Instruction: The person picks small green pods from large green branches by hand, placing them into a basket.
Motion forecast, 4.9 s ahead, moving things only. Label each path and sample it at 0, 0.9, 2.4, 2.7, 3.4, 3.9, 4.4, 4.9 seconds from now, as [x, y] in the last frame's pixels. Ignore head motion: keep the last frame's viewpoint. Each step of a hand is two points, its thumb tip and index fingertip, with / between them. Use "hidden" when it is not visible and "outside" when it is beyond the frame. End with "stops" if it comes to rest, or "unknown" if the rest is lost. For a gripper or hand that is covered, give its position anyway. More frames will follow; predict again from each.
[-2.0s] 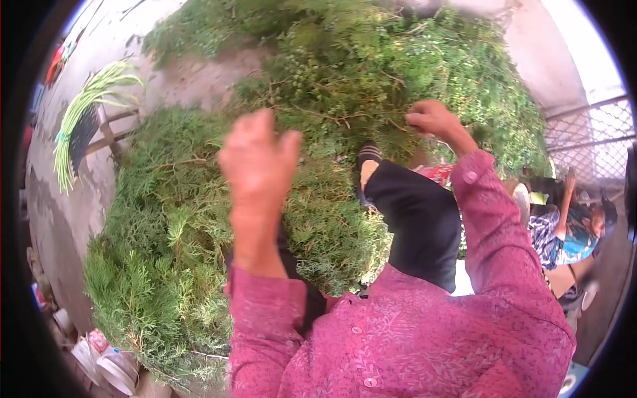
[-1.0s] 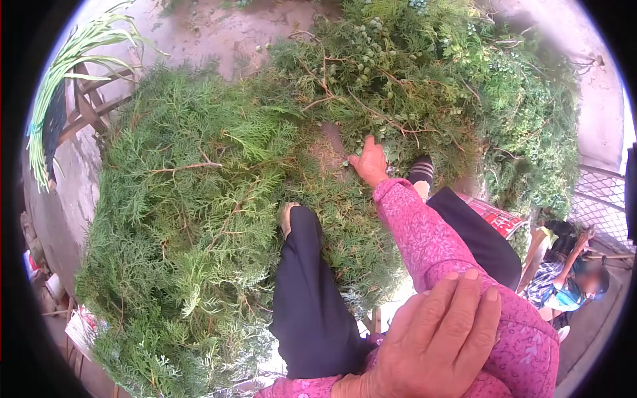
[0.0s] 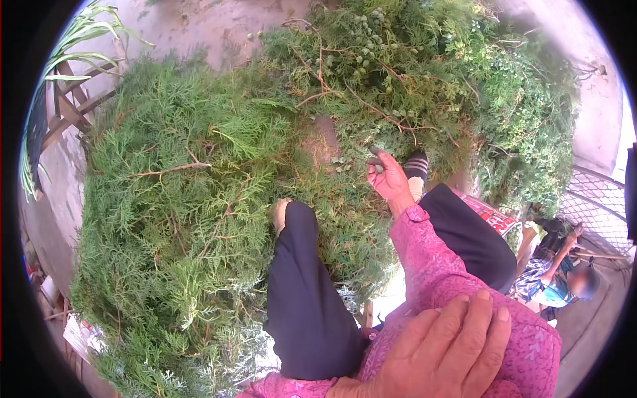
handful of small green pods: [377, 167] hidden hidden [359, 159] [335, 143] hidden hidden hidden
left hand: [494, 324]/[508, 312] [472, 347]/[488, 310] [474, 329]/[485, 308] [474, 330]/[484, 308] [466, 330]/[477, 308] [462, 327]/[471, 300] [455, 338]/[465, 300] [455, 339]/[467, 293]
right hand: [376, 155]/[371, 152] [361, 159]/[362, 161] [350, 139]/[357, 137] [359, 146]/[355, 145] [331, 130]/[325, 128] [315, 123]/[315, 118] [352, 159]/[352, 153] [350, 157]/[352, 153]

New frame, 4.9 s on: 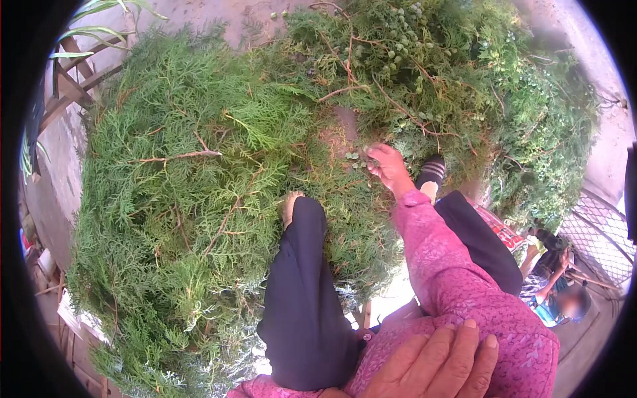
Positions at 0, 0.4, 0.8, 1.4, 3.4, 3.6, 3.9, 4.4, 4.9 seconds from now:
handful of small green pods: hidden hidden hidden hidden hidden [386, 173] [418, 189] hidden hidden
left hand: [467, 372]/[487, 334] [485, 355]/[499, 336] [471, 365]/[488, 327] [489, 380]/[509, 361] unknown
right hand: [369, 155]/[371, 151] [358, 153]/[357, 147] [350, 161]/[350, 151] [409, 165]/[407, 151] [378, 165]/[379, 165] [388, 162]/[385, 163] [422, 179]/[418, 175] [528, 307]/[530, 298] [494, 318]/[494, 311]

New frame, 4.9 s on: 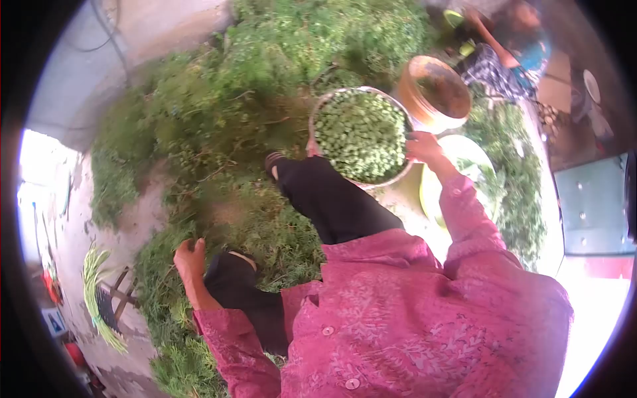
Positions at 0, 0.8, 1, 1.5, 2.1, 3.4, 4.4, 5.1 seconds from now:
small green cypress sprig: [223, 167] [223, 167] [218, 167] [208, 167] [192, 153] [199, 296] [194, 303] [201, 305]
left hand: [202, 240]/[191, 240] [131, 207]/[135, 203] [126, 205]/[129, 201] [125, 194]/[128, 189] [132, 210]/[137, 206] [177, 329]/[174, 319] [210, 330]/[197, 316] [177, 337]/[176, 326]
right hand: [409, 144]/[405, 143] [208, 164]/[212, 158] [190, 171]/[190, 158] [201, 165]/[201, 161] [188, 131]/[192, 132] [262, 316]/[258, 310] [254, 337]/[242, 328] [263, 273]/[257, 272]

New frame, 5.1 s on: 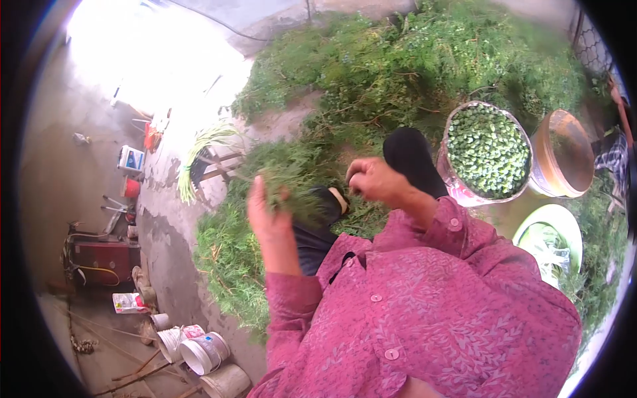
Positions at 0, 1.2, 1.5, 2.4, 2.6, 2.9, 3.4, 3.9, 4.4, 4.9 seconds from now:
small green cypress sprig: [287, 187] [254, 207] [254, 207] hidden hidden hidden hidden hidden hidden hidden
large cypress branch with green pods: hidden [355, 106] [355, 106] [371, 84] [352, 103] [326, 148] [309, 162] [316, 170] [313, 174] [322, 181]
left hand: [256, 179]/[263, 173] [328, 148]/[323, 138] [320, 145]/[314, 133] [317, 149]/[307, 137] [322, 123]/[307, 110] [315, 131]/[306, 134] [277, 142]/[280, 155] [279, 151]/[276, 155] [282, 145]/[277, 155] [291, 150]/[284, 161]
right hand: [350, 182]/[347, 180] [347, 117]/[350, 114] [340, 113]/[339, 105] [349, 53]/[348, 50] [305, 77]/[314, 77] [268, 128]/[278, 121] [306, 135]/[305, 119] [313, 145]/[315, 142] [302, 172]/[305, 163] [302, 157]/[305, 158]

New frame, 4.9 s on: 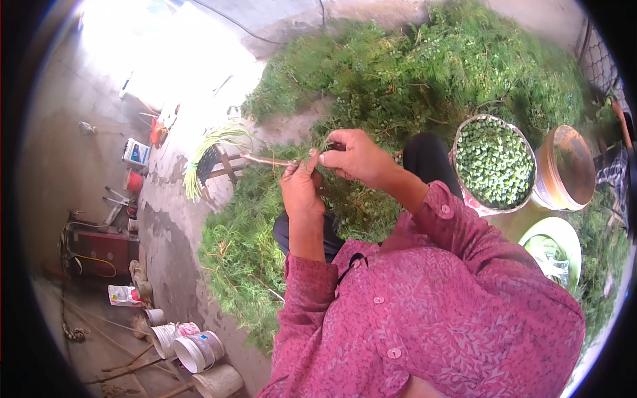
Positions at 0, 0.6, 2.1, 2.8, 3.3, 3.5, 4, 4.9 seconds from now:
large cypress branch with green pods: [336, 184] [314, 165] [311, 161] [317, 158] [319, 161] [315, 159] [302, 156] [306, 167]
red and white bucket of green pods: [493, 165] [493, 165] [493, 165] [493, 165] [493, 165] [507, 161] [488, 163] [491, 164]
left hand: [312, 150]/[304, 161] [267, 141]/[264, 154] [274, 140]/[276, 151] [278, 142]/[279, 150] [268, 138]/[270, 143] [246, 144]/[255, 146] [215, 164]/[223, 160] [233, 161]/[249, 168]
right hand: [324, 159]/[326, 159] [340, 181]/[339, 172] [332, 190]/[331, 172] [336, 178]/[336, 183] [463, 156]/[457, 153] [525, 146]/[527, 146] [507, 130]/[511, 126] [329, 169]/[318, 166]

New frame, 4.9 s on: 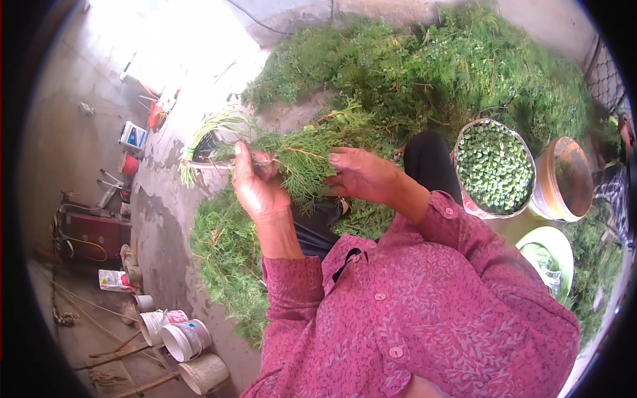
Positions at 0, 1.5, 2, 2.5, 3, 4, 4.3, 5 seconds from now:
left hand: [233, 145]/[249, 153] [235, 145]/[244, 151] [234, 139]/[245, 147] [240, 134]/[252, 143] [241, 137]/[252, 144] [240, 139]/[249, 143] [229, 147]/[235, 143] [238, 145]/[247, 149]
right hand: [333, 160]/[320, 156] [321, 176]/[321, 177] [339, 160]/[332, 155] [323, 162]/[315, 157] [326, 151]/[316, 149] [337, 154]/[339, 154] [357, 166]/[355, 167] [315, 172]/[308, 172]

